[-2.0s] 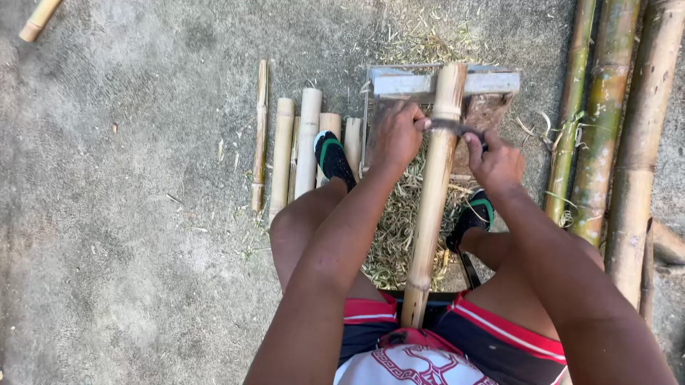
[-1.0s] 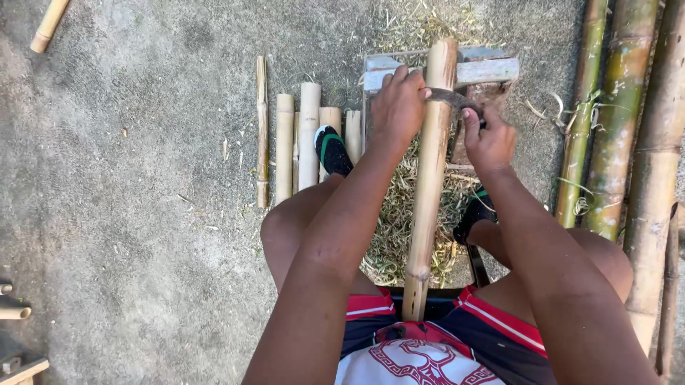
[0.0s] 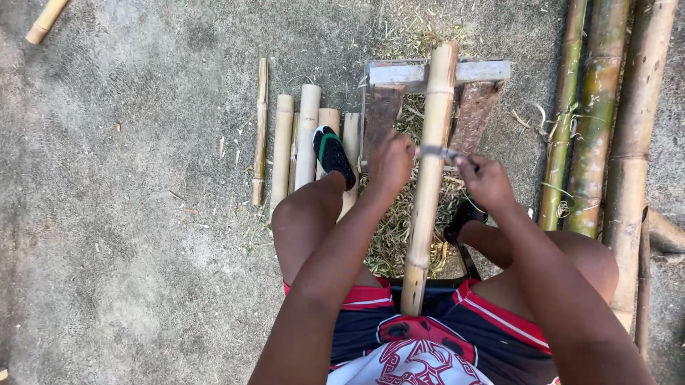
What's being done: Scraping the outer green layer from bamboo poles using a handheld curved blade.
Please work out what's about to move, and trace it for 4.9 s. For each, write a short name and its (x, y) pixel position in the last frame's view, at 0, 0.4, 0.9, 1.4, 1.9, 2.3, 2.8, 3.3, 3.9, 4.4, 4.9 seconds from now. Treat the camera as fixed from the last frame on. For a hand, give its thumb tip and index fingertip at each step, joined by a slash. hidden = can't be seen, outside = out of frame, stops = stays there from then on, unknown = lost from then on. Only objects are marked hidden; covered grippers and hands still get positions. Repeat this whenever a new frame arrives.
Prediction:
curved metal blade: (443, 153) (450, 88) (450, 143) (439, 196) (456, 102) (457, 131) (441, 227) (442, 160) (448, 81) (451, 62) (447, 139)
left hand: (414, 149)/(410, 150) (428, 84)/(420, 87) (428, 139)/(420, 139) (410, 201)/(404, 202) (433, 100)/(427, 101) (433, 130)/(425, 127) (415, 236)/(407, 220) (446, 223)/(437, 225) (426, 88)/(415, 76) (428, 57)/(420, 62) (418, 140)/(412, 146)
right hand: (459, 163)/(462, 173) (464, 96)/(474, 108) (466, 151)/(473, 161) (452, 203)/(462, 203) (471, 110)/(481, 116) (474, 138)/(480, 147) (454, 235)/(464, 236) (472, 179)/(470, 196) (469, 92)/(479, 100) (470, 70)/(483, 87) (464, 143)/(476, 156)

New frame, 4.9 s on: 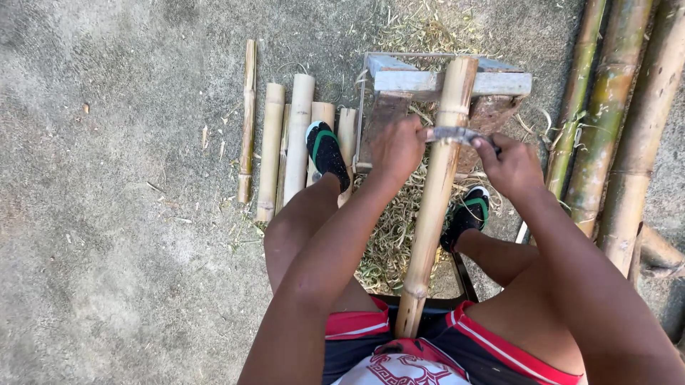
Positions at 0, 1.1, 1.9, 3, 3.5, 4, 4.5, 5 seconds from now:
curved metal blade: (457, 134) (470, 59) (443, 190) (452, 139) (446, 161) (454, 105) (451, 182) (449, 156)
left hand: (425, 133)/(418, 139) (446, 57)/(436, 63) (416, 188)/(408, 186) (426, 137)/(413, 140) (419, 162)/(410, 159) (428, 102)/(418, 95) (421, 182)/(418, 176) (420, 155)/(415, 149)
right hand: (476, 140)/(486, 154) (496, 74)/(507, 86) (461, 198)/(459, 196) (472, 147)/(481, 154) (465, 168)/(467, 173) (469, 114)/(481, 122) (468, 191)/(466, 198) (465, 164)/(467, 160)

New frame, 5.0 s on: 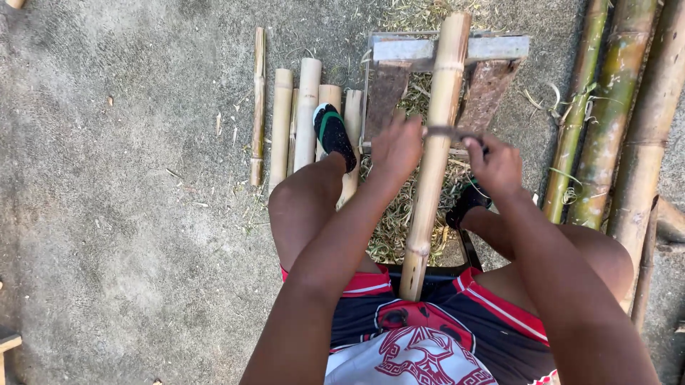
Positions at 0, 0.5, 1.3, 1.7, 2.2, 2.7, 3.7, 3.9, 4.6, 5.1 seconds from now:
curved metal blade: (451, 132) (451, 112) (438, 158) (443, 100) (454, 31) (458, 25) (448, 19) (445, 52) (444, 60) (445, 26)
pale partly scraped bamboo pole: (435, 158) (435, 158) (436, 169) (434, 168) (425, 171) stops
left hand: (422, 131)/(416, 126) (422, 110)/(413, 112) (459, 211)/(418, 198) (444, 218)/(438, 220) (427, 34)/(420, 25) (431, 25)/(427, 30) (420, 17)/(413, 20) (419, 50)/(411, 55) (421, 57)/(413, 52) (421, 22)/(413, 13)
right hand: (468, 139)/(470, 136) (467, 119)/(478, 132) (469, 179)/(469, 196) (477, 119)/(484, 133) (475, 40)/(490, 49) (483, 35)/(496, 50) (465, 27)/(476, 39) (464, 59)/(477, 71) (468, 68)/(475, 77) (464, 34)/(478, 47)

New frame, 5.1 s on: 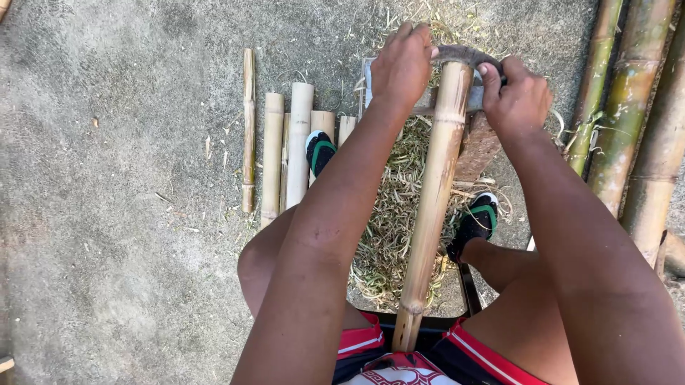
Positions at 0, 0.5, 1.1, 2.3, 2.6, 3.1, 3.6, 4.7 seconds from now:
curved metal blade: (462, 53) (456, 143) (468, 75) (441, 213) (435, 205) (424, 190) (457, 143) (441, 214)
left hand: (435, 49)/(427, 39) (419, 141)/(420, 133) (436, 74)/(431, 67) (413, 214)/(405, 207) (441, 279)/(408, 258) (446, 265)/(442, 261) (432, 145)/(420, 129) (413, 219)/(405, 219)
right hand: (483, 64)/(498, 77) (477, 151)/(485, 159) (488, 87)/(502, 97) (462, 217)/(467, 228) (465, 225)/(467, 227) (457, 210)/(465, 217) (475, 157)/(484, 168) (457, 223)/(465, 224)

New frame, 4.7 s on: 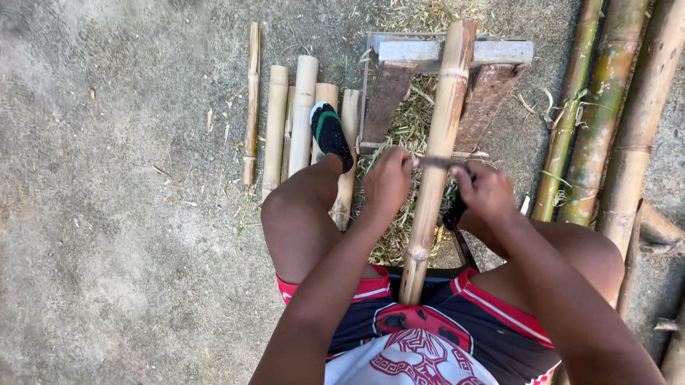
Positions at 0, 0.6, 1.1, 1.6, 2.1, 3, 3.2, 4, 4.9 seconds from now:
curved metal blade: (441, 163) (461, 38) (451, 127) (455, 67) (453, 103) (451, 62) (451, 101) (460, 54) (441, 155)
left hand: (415, 166)/(408, 168) (440, 40)/(434, 46) (428, 121)/(423, 121) (435, 64)/(426, 65) (432, 98)/(422, 105) (431, 58)/(423, 63) (431, 94)/(421, 93) (439, 51)/(430, 56) (414, 153)/(408, 148)
right hand: (455, 170)/(462, 173) (478, 50)/(487, 65) (470, 137)/(473, 140) (476, 76)/(485, 95) (475, 112)/(478, 121) (470, 67)/(485, 78) (470, 110)/(480, 118) (479, 60)/(496, 69) (456, 162)/(463, 167)

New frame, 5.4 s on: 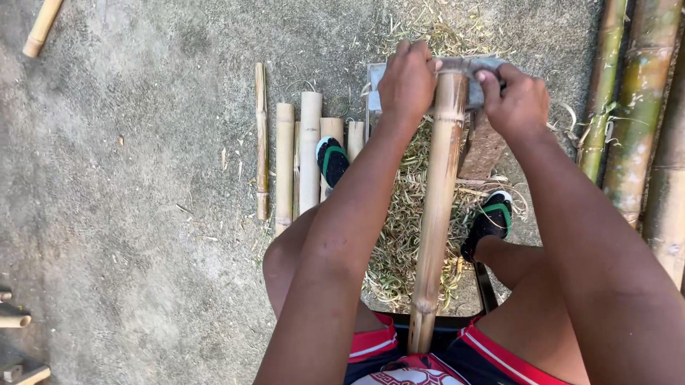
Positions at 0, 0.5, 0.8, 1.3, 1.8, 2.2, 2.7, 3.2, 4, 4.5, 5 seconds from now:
curved metal blade: (461, 65) (466, 100) (462, 171) (435, 222) (430, 229) (431, 221) (454, 143) (460, 64) (455, 149) (441, 229) (457, 118)
left hand: (439, 62)/(428, 62) (443, 92)/(432, 97) (439, 169)/(430, 169) (453, 274)/(421, 255) (450, 257)/(451, 256) (449, 272)/(428, 263) (431, 156)/(417, 131) (434, 71)/(434, 44) (438, 164)/(434, 127) (426, 262)/(413, 214) (432, 140)/(427, 98)
right hand: (483, 74)/(491, 82) (484, 108)/(497, 119) (482, 181)/(489, 186) (467, 235)/(476, 244) (456, 256)/(468, 245) (465, 251)/(466, 252) (470, 152)/(485, 155) (477, 75)/(495, 85) (474, 163)/(487, 169) (463, 237)/(474, 250) (477, 127)/(493, 129)

